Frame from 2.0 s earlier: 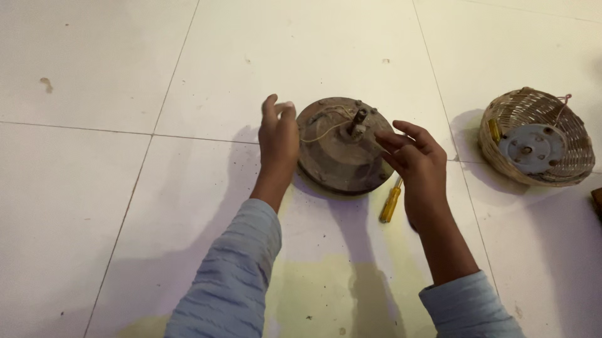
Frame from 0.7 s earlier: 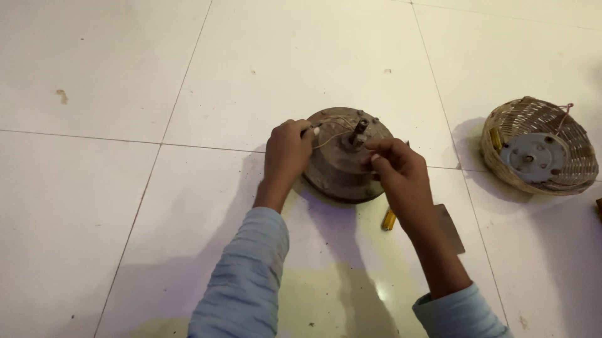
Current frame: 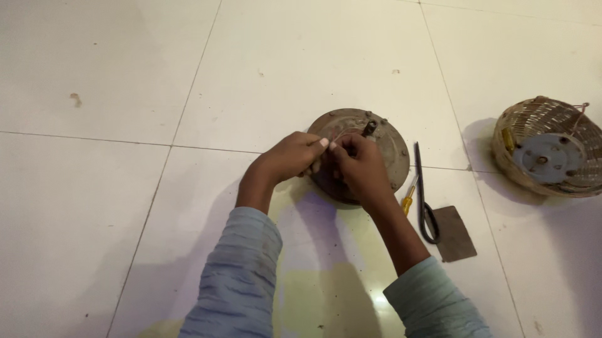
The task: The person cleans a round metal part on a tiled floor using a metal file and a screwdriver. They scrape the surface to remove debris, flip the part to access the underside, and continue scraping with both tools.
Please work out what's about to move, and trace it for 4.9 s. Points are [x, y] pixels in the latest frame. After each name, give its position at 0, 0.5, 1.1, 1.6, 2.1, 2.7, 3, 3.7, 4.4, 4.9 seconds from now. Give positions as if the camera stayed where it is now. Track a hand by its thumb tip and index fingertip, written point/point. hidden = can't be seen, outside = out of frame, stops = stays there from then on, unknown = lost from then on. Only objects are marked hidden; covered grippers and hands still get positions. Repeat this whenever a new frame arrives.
left hand: [326, 141]/[321, 164] [331, 141]/[331, 151] [324, 137]/[322, 146] [319, 142]/[320, 155] [327, 145]/[327, 156] [326, 148]/[317, 153] [305, 113]/[296, 115] [332, 117]/[331, 116] [334, 126]/[329, 135] [349, 146]/[320, 125]
right hand: [330, 142]/[331, 153] [335, 145]/[337, 146] [317, 150]/[313, 146] [347, 158]/[350, 148] [330, 155]/[334, 159] [331, 155]/[328, 157] [378, 158]/[380, 158] [342, 202]/[346, 173] [346, 213]/[351, 213] [387, 197]/[390, 198]

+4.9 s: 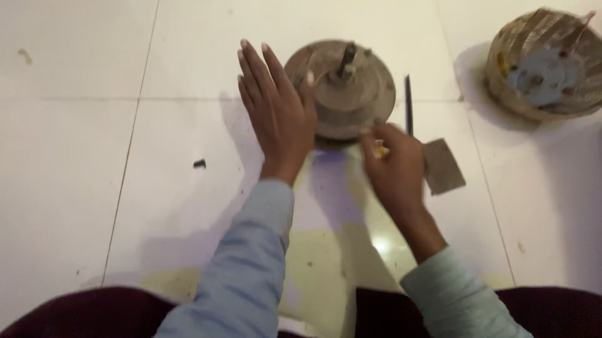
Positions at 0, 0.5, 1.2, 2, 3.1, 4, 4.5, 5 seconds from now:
long dark metal file with loop handle: [409, 113] [409, 113] [409, 113] [409, 113] [425, 113] [410, 126] [441, 123] [449, 96]
left hand: [308, 78]/[268, 53] [300, 101]/[273, 89] [230, 60]/[243, 72] [263, 56]/[273, 63] [322, 58]/[329, 66] [366, 69]/[349, 28] [353, 105]/[331, 52] [375, 138]/[375, 87]
right hand: [359, 138]/[364, 139] [355, 156]/[366, 133] [294, 164]/[298, 130] [335, 103]/[324, 90] [418, 135]/[447, 129] [410, 148]/[423, 150] [448, 138]/[457, 153] [456, 118]/[463, 104]

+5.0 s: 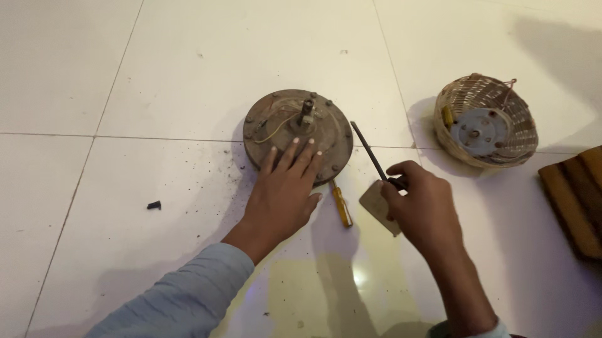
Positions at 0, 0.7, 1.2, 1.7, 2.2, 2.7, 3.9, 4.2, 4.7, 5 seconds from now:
long dark metal file with loop handle: [377, 165] [360, 138] [363, 146] [371, 148] [355, 136] [358, 141] [377, 174] [365, 178] [361, 165] [359, 165]
left hand: [318, 199]/[316, 154] [307, 186]/[317, 149] [301, 179]/[320, 148] [301, 178]/[319, 148] [305, 174]/[319, 148] [305, 172]/[318, 148] [274, 192]/[277, 137] [309, 188]/[279, 129] stops
right hand: [383, 186]/[390, 173] [375, 161]/[373, 154] [380, 163]/[379, 154] [382, 164]/[382, 157] [367, 156]/[366, 147] [366, 166]/[365, 159] [398, 192]/[394, 190] [374, 193]/[374, 189] [369, 181]/[369, 175] [369, 181]/[369, 180]

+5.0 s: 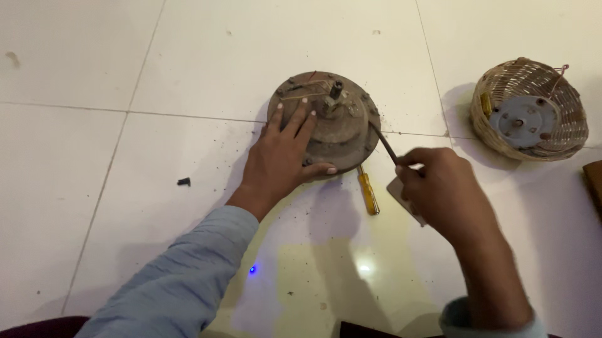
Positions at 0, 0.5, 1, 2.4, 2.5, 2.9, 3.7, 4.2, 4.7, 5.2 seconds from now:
long dark metal file with loop handle: [390, 152] [386, 145] [429, 126] [394, 159] [394, 159] [394, 159] [394, 159] [394, 159] [396, 161] [457, 126]
left hand: [337, 175]/[311, 114] [338, 173]/[312, 111] [337, 174]/[312, 113] [340, 173]/[314, 112] [340, 173]/[314, 112] [339, 174]/[313, 112] [338, 173]/[312, 113] [341, 172]/[313, 111] [338, 166]/[313, 112] [321, 177]/[324, 135]
right hand: [400, 170]/[398, 168] [392, 172]/[394, 163] [428, 146]/[431, 137] [391, 87]/[388, 91] [405, 82]/[399, 85] [404, 111]/[416, 97] [387, 114]/[389, 113] [412, 144]/[414, 124] [392, 182]/[410, 177] [423, 162]/[417, 163]

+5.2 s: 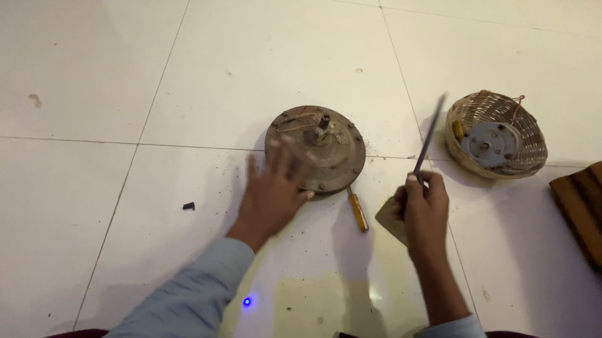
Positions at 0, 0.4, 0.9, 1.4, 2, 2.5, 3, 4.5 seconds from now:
long dark metal file with loop handle: [424, 150] [370, 171] [374, 179] [356, 189] [347, 171] [348, 166] [352, 170] [359, 159]
left hand: [312, 198]/[314, 160] [304, 176]/[281, 142] [307, 179]/[273, 137] [304, 178]/[271, 141] [306, 177]/[276, 140] [306, 177]/[277, 138] [309, 176]/[278, 135] [319, 182]/[277, 137]
right hand: [403, 182]/[399, 183] [371, 193]/[371, 195] [375, 195]/[374, 197] [363, 210]/[367, 207] [354, 188]/[351, 193] [356, 186]/[359, 184] [359, 192]/[361, 193] [379, 178]/[374, 170]

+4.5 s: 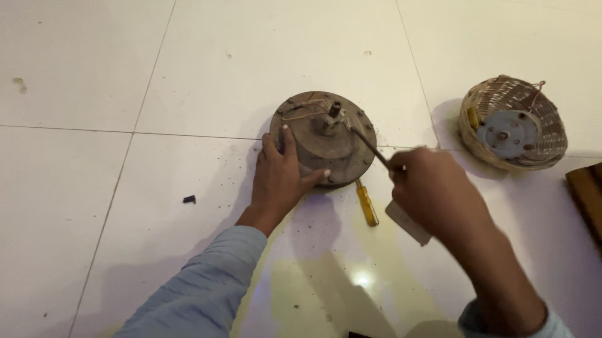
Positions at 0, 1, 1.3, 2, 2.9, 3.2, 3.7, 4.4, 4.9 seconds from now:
long dark metal file with loop handle: [379, 156] [374, 133] [385, 143] [384, 145] [374, 149] [378, 151] [380, 141] [369, 133] [380, 138]
left hand: [327, 176]/[282, 127] [316, 171]/[285, 114] [313, 174]/[287, 118] [312, 172]/[288, 115] [312, 172]/[290, 118] [310, 174]/[289, 118] [307, 175]/[291, 118] [305, 175]/[294, 115] [310, 171]/[299, 111]
right hand: [394, 174]/[388, 165] [395, 154]/[385, 146] [406, 168]/[390, 161] [399, 160]/[388, 155] [385, 166]/[380, 160] [388, 163]/[381, 155] [398, 159]/[390, 153] [379, 146]/[372, 140] [409, 148]/[394, 145]

